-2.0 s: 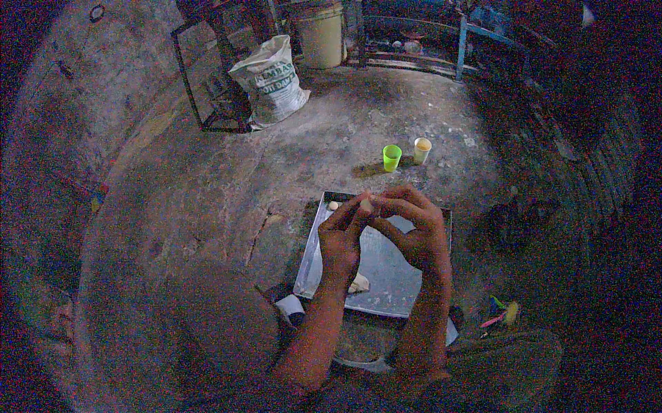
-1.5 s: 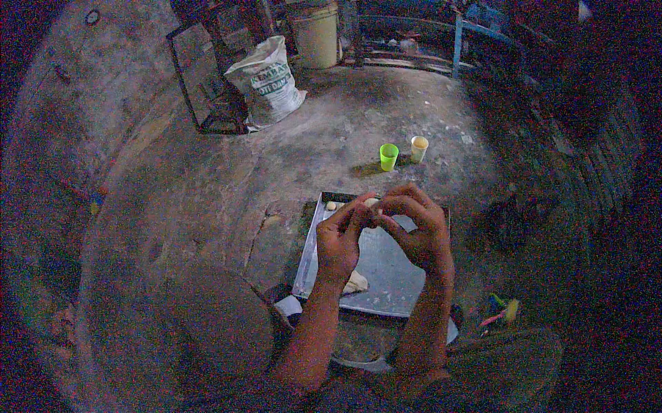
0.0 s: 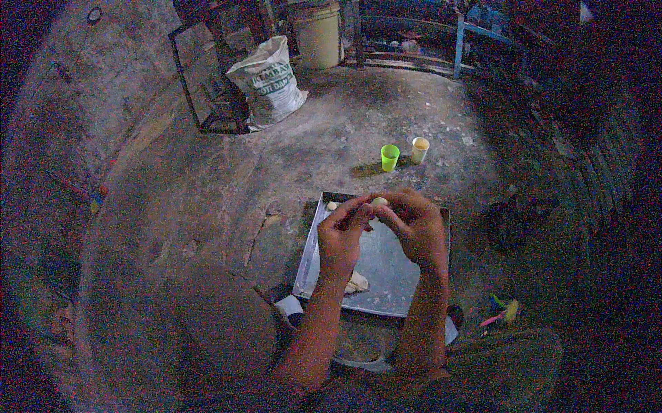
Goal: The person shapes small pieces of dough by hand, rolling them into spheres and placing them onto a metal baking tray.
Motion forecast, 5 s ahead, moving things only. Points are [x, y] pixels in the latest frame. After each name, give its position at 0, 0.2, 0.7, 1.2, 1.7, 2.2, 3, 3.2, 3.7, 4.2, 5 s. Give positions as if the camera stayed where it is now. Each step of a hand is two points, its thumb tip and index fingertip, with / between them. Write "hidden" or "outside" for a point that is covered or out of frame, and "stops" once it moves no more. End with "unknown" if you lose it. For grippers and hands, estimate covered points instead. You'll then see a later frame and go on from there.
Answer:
small pale dough ball: [379, 203] [372, 203] [380, 220] [379, 221] [382, 218] [385, 224] [380, 224] [382, 224] [378, 224] [379, 219] [387, 225]
left hand: [369, 206]/[369, 198] [362, 204]/[363, 196] [376, 216]/[381, 214] [367, 214]/[381, 214] [377, 215]/[385, 213] [376, 218]/[386, 217] [367, 212]/[384, 221] [365, 213]/[384, 221] [363, 208]/[385, 222] [361, 203]/[386, 219] [377, 213]/[390, 226]
right hand: [378, 208]/[381, 203] [374, 212]/[375, 200] [372, 237]/[383, 209] [378, 235]/[383, 205] [376, 234]/[384, 209] [382, 238]/[387, 211] [379, 238]/[382, 212] [378, 237]/[385, 214] [375, 241]/[381, 216] [377, 232]/[381, 210] [375, 238]/[384, 213]

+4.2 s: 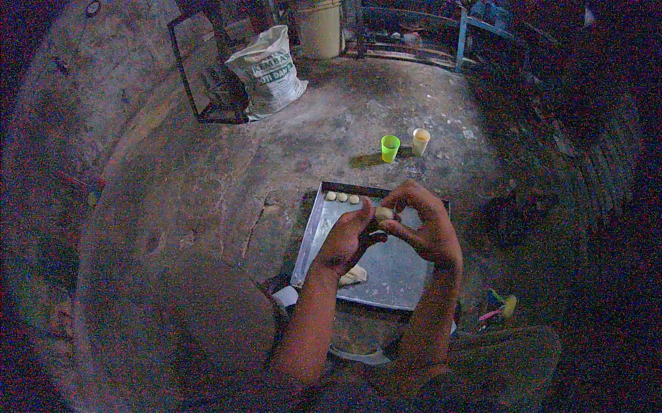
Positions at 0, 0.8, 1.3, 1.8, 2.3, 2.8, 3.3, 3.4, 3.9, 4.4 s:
small pale dough ball: [384, 215] [391, 221] [388, 217] [385, 212] [385, 209] [384, 207] [383, 195] [380, 194] [380, 190] [375, 188]
left hand: [365, 198]/[390, 214] [382, 209]/[394, 221] [383, 215]/[392, 220] [369, 199]/[389, 211] [368, 197]/[389, 213] [371, 196]/[388, 212] [376, 199]/[378, 189] [375, 197]/[377, 187] [374, 194]/[376, 185] [371, 191]/[372, 180]
right hand: [381, 228]/[386, 205] [380, 234]/[389, 209] [382, 233]/[388, 208] [387, 224]/[388, 203] [389, 213]/[388, 197] [390, 217]/[388, 195] [393, 201]/[395, 187] [390, 204]/[393, 191] [389, 199]/[391, 189] [388, 194]/[389, 185]

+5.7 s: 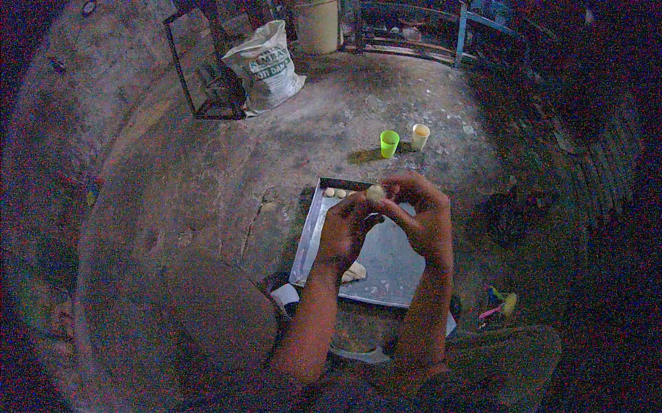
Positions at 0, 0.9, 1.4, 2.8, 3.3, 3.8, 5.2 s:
left hand: [364, 196]/[376, 192] [378, 197]/[375, 184] [369, 192]/[367, 184] [359, 191]/[363, 183] [357, 194]/[361, 189] [359, 192]/[363, 187] [364, 192]/[364, 186]
right hand: [381, 204]/[385, 184] [391, 182]/[390, 178] [385, 193]/[385, 186] [376, 201]/[383, 184] [372, 207]/[377, 194] [373, 205]/[379, 188] [378, 198]/[382, 183]

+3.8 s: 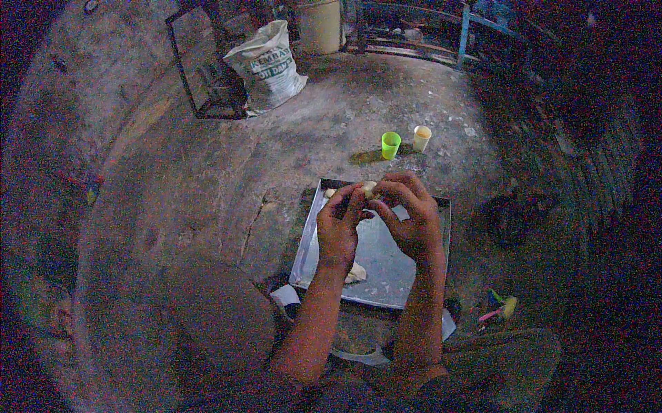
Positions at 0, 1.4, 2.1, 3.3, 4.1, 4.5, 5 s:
small pale dough ball: [369, 190] [373, 185] [366, 191] [369, 199] [376, 197] [372, 201] [376, 205]
left hand: [361, 192]/[364, 186] [366, 192]/[365, 186] [369, 196]/[366, 180] [361, 196]/[366, 186] [372, 205]/[376, 187] [371, 208]/[373, 187] [360, 200]/[367, 176]
right hand: [375, 205]/[381, 188] [381, 198]/[385, 183] [377, 204]/[383, 191] [371, 212]/[380, 192] [375, 210]/[384, 186] [375, 212]/[384, 191] [381, 194]/[374, 201]

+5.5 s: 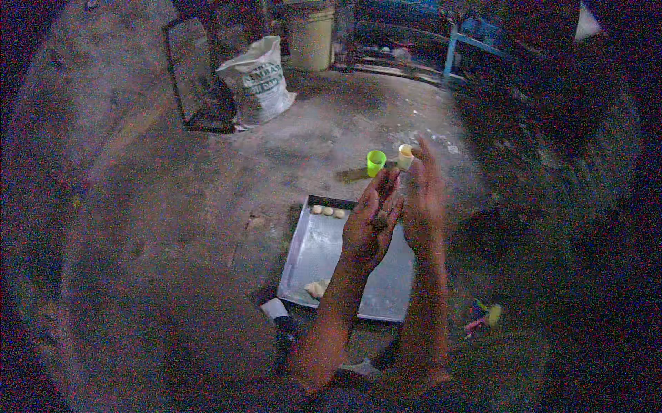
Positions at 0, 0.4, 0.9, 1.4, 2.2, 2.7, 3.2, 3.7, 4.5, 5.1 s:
small pale dough ball: [380, 221] [386, 230] [394, 240] [401, 250] hidden hidden hidden [392, 245] [382, 248] [384, 245]
left hand: [373, 194]/[381, 170] [323, 202]/[361, 180] [329, 216]/[356, 182] [393, 231]/[371, 194] [376, 236]/[382, 190] [348, 229]/[359, 194] unknown
right hand: [389, 172]/[393, 153] [352, 200]/[347, 168] [375, 225]/[370, 179] [407, 225]/[385, 200] [417, 212]/[400, 180] [359, 256]/[363, 205] [354, 245]/[368, 185] [406, 209]/[389, 177] [361, 236]/[380, 188] [399, 200]/[387, 168]

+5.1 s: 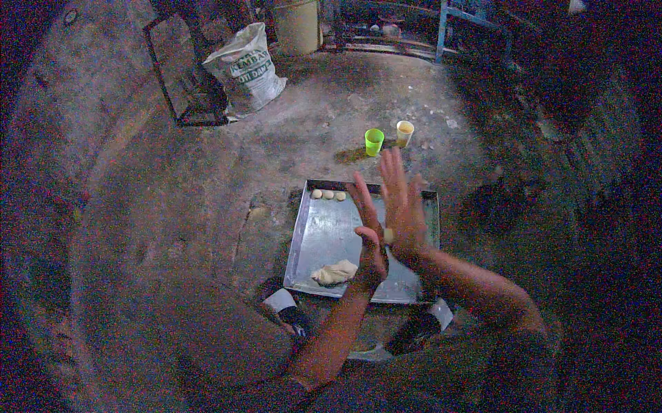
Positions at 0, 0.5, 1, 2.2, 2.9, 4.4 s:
small pale dough ball: [388, 236] [383, 229] [363, 221] [351, 218] [359, 220] [378, 184]
left hand: [352, 229]/[352, 178] [337, 211]/[375, 177] [330, 199]/[357, 171] [324, 195]/[343, 164] [322, 197]/[349, 166] [369, 185]/[371, 184]
right hand: [401, 192]/[388, 156] [421, 155]/[401, 126] [377, 231]/[376, 213] [360, 220]/[368, 216] [362, 216]/[363, 210] [390, 188]/[385, 178]

